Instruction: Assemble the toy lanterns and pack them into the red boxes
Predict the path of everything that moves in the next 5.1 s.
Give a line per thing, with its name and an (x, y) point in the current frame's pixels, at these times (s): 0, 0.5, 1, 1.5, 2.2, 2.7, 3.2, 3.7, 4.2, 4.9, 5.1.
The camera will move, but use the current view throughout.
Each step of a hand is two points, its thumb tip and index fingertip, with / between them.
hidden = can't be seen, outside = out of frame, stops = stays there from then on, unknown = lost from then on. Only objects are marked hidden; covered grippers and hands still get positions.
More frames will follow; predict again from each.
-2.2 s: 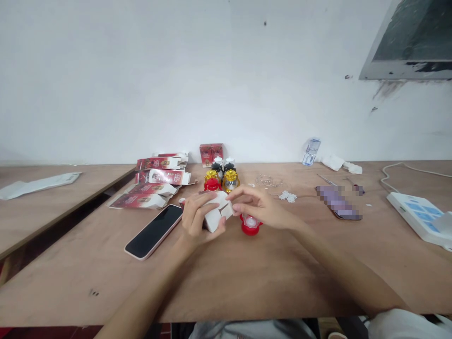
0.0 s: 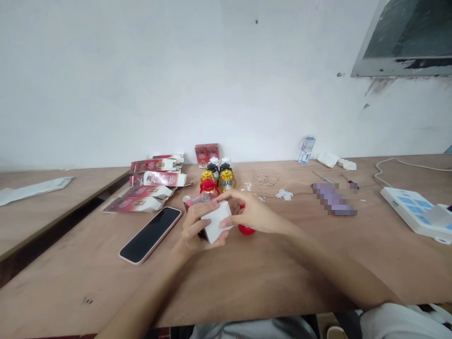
red toy lantern: (246, 229) (246, 229) (246, 229) (247, 219) (237, 194) (247, 187) (245, 207) (245, 212) hidden hidden hidden
red cardboard box: (212, 218) (215, 219) (226, 186) (216, 198) (244, 229) stops
left hand: (229, 230)/(212, 228) (224, 241)/(208, 232) (211, 209)/(191, 180) (213, 200)/(186, 178) (245, 232)/(229, 202) (245, 235)/(227, 203) (245, 239)/(231, 203) (244, 236)/(230, 198) (243, 233)/(242, 205) (242, 232)/(226, 203) (242, 230)/(225, 198)
right hand: (219, 227)/(214, 205) (219, 198)/(214, 190) (225, 210)/(240, 160) (242, 225)/(235, 187) (241, 177)/(240, 163) (242, 188)/(239, 173) (243, 218)/(236, 201) (245, 213)/(238, 206) (253, 195)/(239, 183) (239, 215)/(224, 202) (239, 233)/(225, 200)

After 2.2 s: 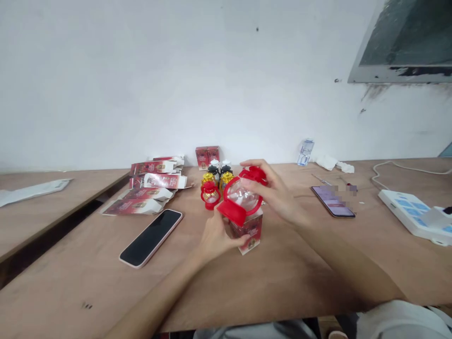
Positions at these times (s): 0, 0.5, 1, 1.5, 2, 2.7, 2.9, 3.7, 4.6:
red toy lantern: (242, 196) (251, 189) (249, 209) (248, 214) hidden hidden hidden hidden hidden
red cardboard box: (246, 231) (246, 227) (248, 229) (247, 231) (247, 227) (246, 229) (245, 229) (227, 147) (225, 154)
left hand: (248, 234)/(231, 204) (247, 237)/(229, 205) (248, 241)/(233, 205) (247, 238)/(232, 200) (245, 236)/(244, 207) (244, 234)/(229, 205) (244, 232)/(227, 200) (241, 237)/(243, 225) (242, 236)/(244, 224)
right hand: (245, 179)/(244, 166) (245, 190)/(243, 175) (246, 220)/(239, 203) (247, 215)/(241, 208) (255, 197)/(242, 185) (242, 217)/(227, 204) (241, 235)/(227, 202) (229, 150)/(226, 135) (199, 195)/(197, 188)

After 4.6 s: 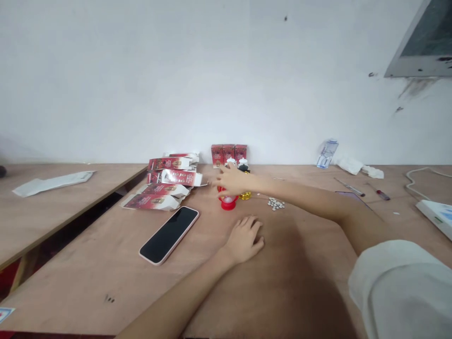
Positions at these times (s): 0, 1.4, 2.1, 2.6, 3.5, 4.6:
red toy lantern: (227, 197) (241, 210) (257, 226) stops
left hand: (262, 240)/(264, 228) (252, 215)/(241, 205) (263, 233)/(259, 219) stops
right hand: (218, 194)/(215, 186) (286, 210)/(277, 200) (287, 208)/(279, 206) (288, 209)/(283, 206) (298, 209)/(286, 205) (290, 211)/(288, 215)

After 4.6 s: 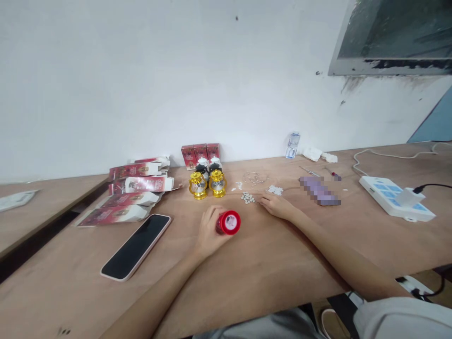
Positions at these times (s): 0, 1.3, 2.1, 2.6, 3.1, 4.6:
right hand: (260, 203)/(259, 207) (245, 212)/(244, 215) (239, 226)/(235, 228) (247, 264)/(240, 269) unknown

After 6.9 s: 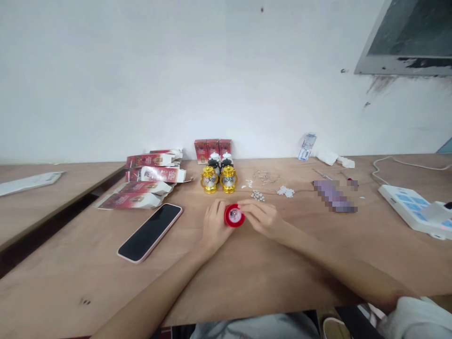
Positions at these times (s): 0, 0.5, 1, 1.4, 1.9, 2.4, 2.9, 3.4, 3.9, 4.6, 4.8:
right hand: (248, 211)/(237, 214) (260, 199)/(258, 197) (258, 200)/(254, 200) (255, 199)/(255, 200) (258, 195)/(259, 197) (258, 200)/(259, 202) (260, 202)/(255, 203) (258, 203)/(257, 204) (240, 211)/(240, 214) (239, 212)/(234, 219) (236, 210)/(233, 215)

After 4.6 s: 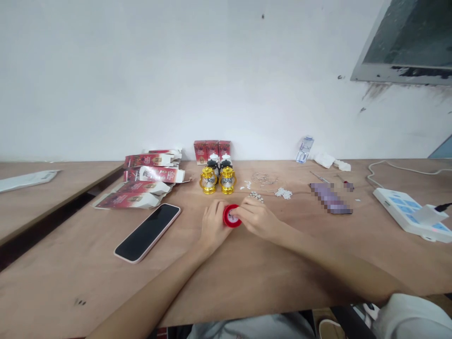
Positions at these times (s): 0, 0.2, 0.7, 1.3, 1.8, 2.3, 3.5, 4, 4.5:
red toy lantern: (231, 216) (231, 215) (232, 215) (231, 214) (231, 213) (221, 208) (236, 214) stops
left hand: (232, 216)/(230, 210) (232, 215)/(230, 209) (233, 215)/(230, 209) (233, 215)/(230, 209) (234, 216)/(229, 209) (220, 207)/(228, 208) (235, 215)/(233, 205) stops
right hand: (238, 212)/(233, 219) (235, 211)/(232, 216) (236, 211)/(234, 216) (239, 212)/(236, 217) (238, 211)/(237, 213) (245, 211)/(249, 207) (251, 210)/(257, 209) (243, 214)/(242, 216) (244, 212)/(240, 215)

